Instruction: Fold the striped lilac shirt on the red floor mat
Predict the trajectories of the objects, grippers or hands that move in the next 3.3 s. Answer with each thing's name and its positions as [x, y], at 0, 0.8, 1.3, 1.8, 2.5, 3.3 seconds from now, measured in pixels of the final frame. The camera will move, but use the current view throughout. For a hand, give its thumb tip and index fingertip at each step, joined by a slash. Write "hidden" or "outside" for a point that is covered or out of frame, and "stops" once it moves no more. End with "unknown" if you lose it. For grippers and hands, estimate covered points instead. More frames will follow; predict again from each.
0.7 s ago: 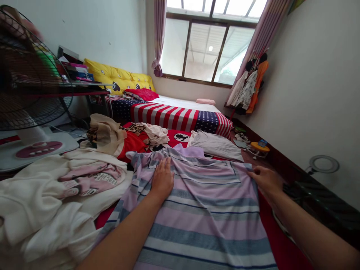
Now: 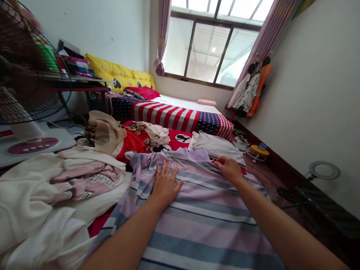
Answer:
striped lilac shirt: [196, 206] [193, 206] [195, 221] [189, 221] [199, 228] [203, 238]
left hand: [181, 180]/[178, 168] [183, 180]/[178, 167] [171, 170]/[172, 161] [144, 161]/[134, 162] [179, 242]/[180, 230] [165, 207]/[161, 200]
right hand: [216, 161]/[218, 161] [212, 156]/[218, 153] [195, 191]/[202, 178] unknown

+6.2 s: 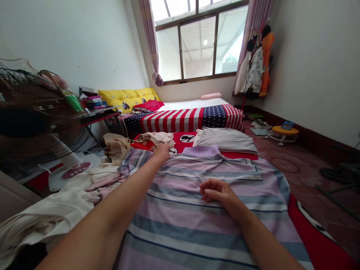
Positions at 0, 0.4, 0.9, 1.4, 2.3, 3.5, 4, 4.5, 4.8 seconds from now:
striped lilac shirt: [205, 206] [204, 209] [204, 205] [203, 201] [204, 198] [207, 201] [207, 202] [208, 204] [202, 203]
left hand: [172, 153]/[172, 151] [164, 154]/[164, 153] [181, 160]/[182, 157] [182, 162]/[183, 157] [189, 164]/[185, 155] stops
right hand: [204, 191]/[201, 188] [203, 191]/[200, 188] [205, 185]/[203, 178] [213, 153]/[216, 152] [213, 148]/[216, 150] [244, 152]/[248, 156] [252, 152]/[258, 154] [261, 174]/[263, 172] [251, 170]/[250, 171]

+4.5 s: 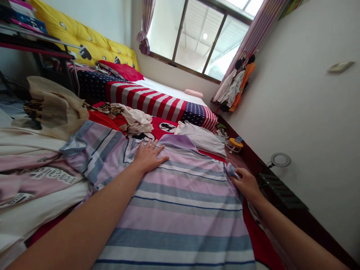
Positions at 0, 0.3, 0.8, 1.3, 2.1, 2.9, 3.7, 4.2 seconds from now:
striped lilac shirt: [174, 199] [174, 200] [175, 201] [176, 201] [175, 201] [174, 202] [165, 205] [171, 212]
right hand: [229, 176]/[230, 175] [227, 174]/[225, 174] [220, 177]/[227, 179] [245, 182]/[248, 175] [201, 165]/[206, 153] [205, 172]/[212, 163] unknown

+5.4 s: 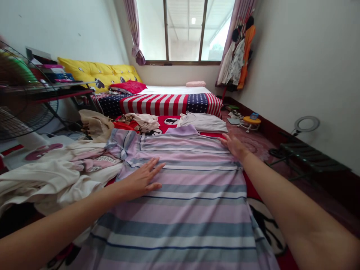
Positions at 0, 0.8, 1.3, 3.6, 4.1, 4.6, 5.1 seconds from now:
striped lilac shirt: [180, 191] [179, 196] [181, 194] [182, 187] [185, 188] [189, 193] [188, 197]
left hand: [161, 185]/[165, 166] [107, 248]/[142, 192] [146, 199]/[155, 181] [117, 138]/[114, 139] [140, 120]/[141, 115] [158, 166]/[160, 156] [114, 231]/[109, 222]
right hand: [232, 129]/[223, 132] [264, 242]/[257, 239] [259, 229]/[259, 229] [186, 170]/[183, 166] [186, 170]/[183, 165] [186, 170]/[183, 165] [187, 160]/[186, 157]

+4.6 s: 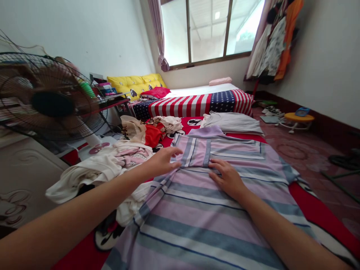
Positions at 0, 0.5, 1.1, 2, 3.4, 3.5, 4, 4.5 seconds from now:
striped lilac shirt: [214, 197] [212, 200] [210, 202] [225, 190] [218, 166] [217, 166] [219, 171] [217, 185]
left hand: [182, 165]/[184, 156] [145, 219]/[141, 210] [139, 232]/[144, 221] [192, 160]/[188, 148] [195, 164]/[189, 150] stops
right hand: [210, 172]/[207, 166] [211, 162]/[210, 159] [199, 148]/[199, 150] [215, 151]/[218, 139] [179, 133]/[182, 134] [180, 134]/[182, 136] [187, 132]/[187, 129] [242, 146]/[242, 144]

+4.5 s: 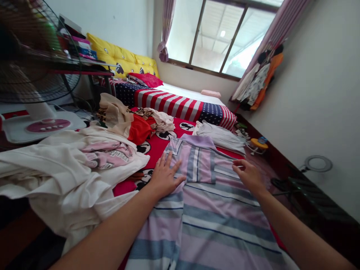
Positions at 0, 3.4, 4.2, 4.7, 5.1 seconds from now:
striped lilac shirt: [205, 202] [189, 199] [193, 189] [195, 190] [196, 191]
left hand: [185, 177]/[182, 161] [200, 155]/[192, 147] [197, 161]/[202, 154] [189, 157]/[194, 150] [186, 154]/[191, 151]

